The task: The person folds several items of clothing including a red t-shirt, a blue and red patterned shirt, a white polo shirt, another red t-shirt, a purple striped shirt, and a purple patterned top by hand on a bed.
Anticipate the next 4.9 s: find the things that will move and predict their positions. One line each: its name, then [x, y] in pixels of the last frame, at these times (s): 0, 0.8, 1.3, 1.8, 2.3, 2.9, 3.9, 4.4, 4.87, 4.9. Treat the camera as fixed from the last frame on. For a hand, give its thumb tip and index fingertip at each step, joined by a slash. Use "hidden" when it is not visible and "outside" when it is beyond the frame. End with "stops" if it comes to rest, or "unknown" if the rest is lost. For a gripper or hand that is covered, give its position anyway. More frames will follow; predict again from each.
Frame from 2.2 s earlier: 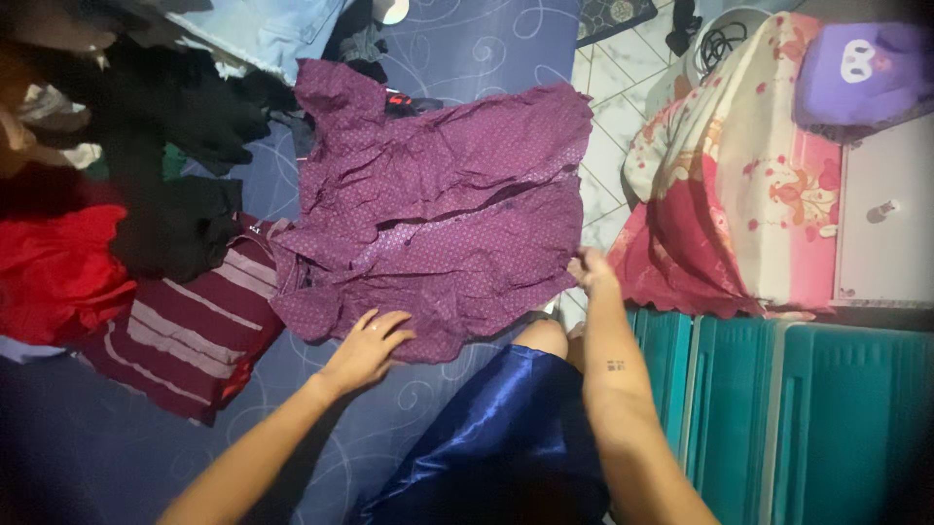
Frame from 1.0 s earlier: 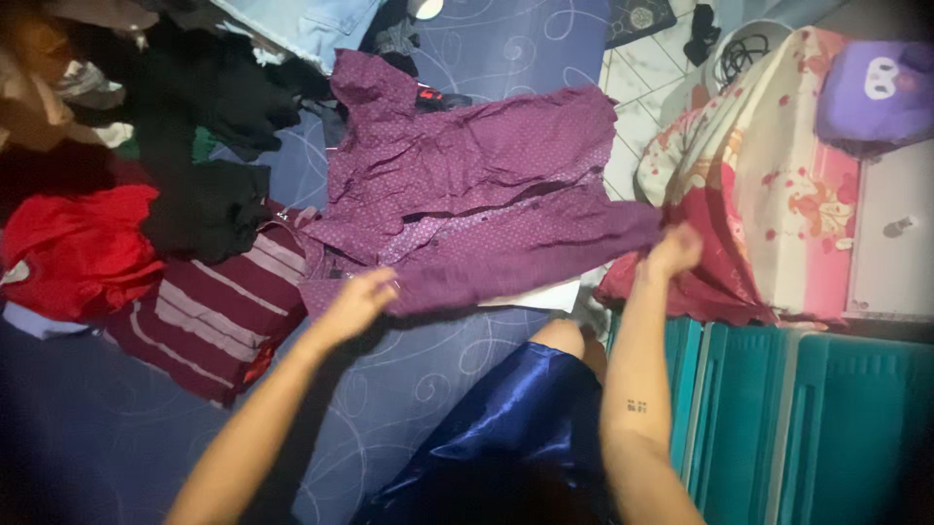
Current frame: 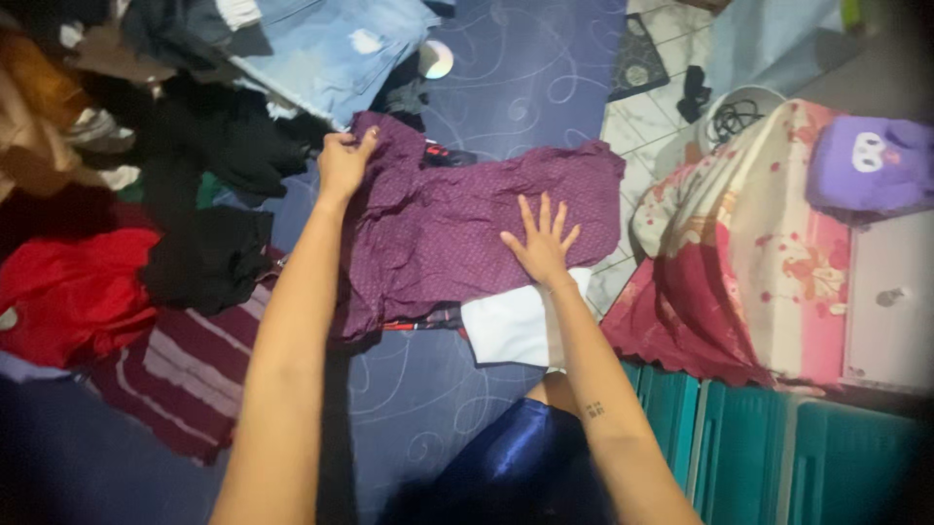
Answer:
purple dotted button-up shirt: [474, 233] [478, 222] [473, 223] [514, 211] [514, 215] [500, 227] [496, 218] [510, 225] [369, 276] [361, 284]
left hand: [379, 135]/[348, 134] [376, 260]/[386, 246] [359, 322]/[359, 326] [488, 261]/[473, 231] [423, 246]/[418, 257] [469, 240]/[456, 225] [521, 240]/[504, 228] [527, 249]/[490, 223] [326, 251]/[330, 236] [309, 256]/[314, 242]
right hand: [501, 237]/[522, 199] [455, 239]/[463, 192] [388, 239]/[398, 202] [490, 238]/[474, 226] [454, 256]/[468, 215] [475, 256]/[451, 251] [506, 247]/[495, 232] [525, 225]/[541, 210] [366, 333]/[371, 287] [346, 349]/[355, 295]

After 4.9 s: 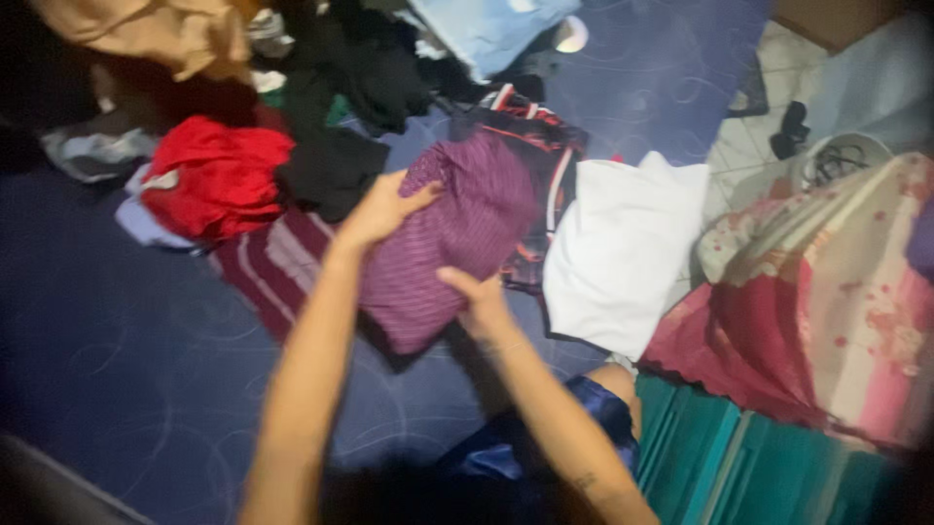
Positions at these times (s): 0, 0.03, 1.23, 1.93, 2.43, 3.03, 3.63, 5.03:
purple dotted button-up shirt: [442, 236] [432, 241] [354, 265] [312, 257] stops
small black garment: [336, 172] [336, 172] [336, 172] [488, 118] [648, 297] [581, 265] [580, 266] [602, 321]
left hand: [435, 192]/[435, 183] [420, 191]/[421, 183] [358, 252]/[325, 221] [426, 207]/[393, 159] [608, 196]/[601, 208] [526, 198]/[529, 188] [569, 285]/[572, 283] [582, 293]/[605, 292]
right hand: [450, 273]/[460, 238] [429, 281]/[444, 240] [348, 260]/[347, 247] [550, 55]/[537, 48] [792, 218]/[794, 213] [605, 277]/[631, 256] [624, 281]/[637, 282] [656, 337]/[666, 285]

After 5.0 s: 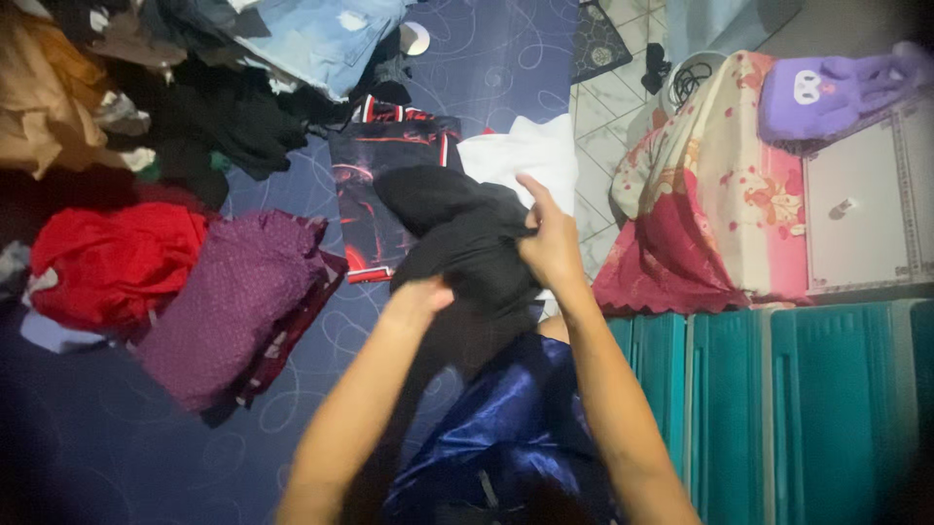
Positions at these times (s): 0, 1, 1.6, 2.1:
small black garment: [467, 236] [479, 222] [450, 220] [463, 230]
left hand: [458, 223]/[480, 215] [468, 212]/[497, 194] [441, 211]/[443, 209] [464, 157]/[481, 168]
right hand: [535, 234]/[520, 186] [484, 230]/[467, 232] [530, 206]/[509, 206] [497, 218]/[493, 190]

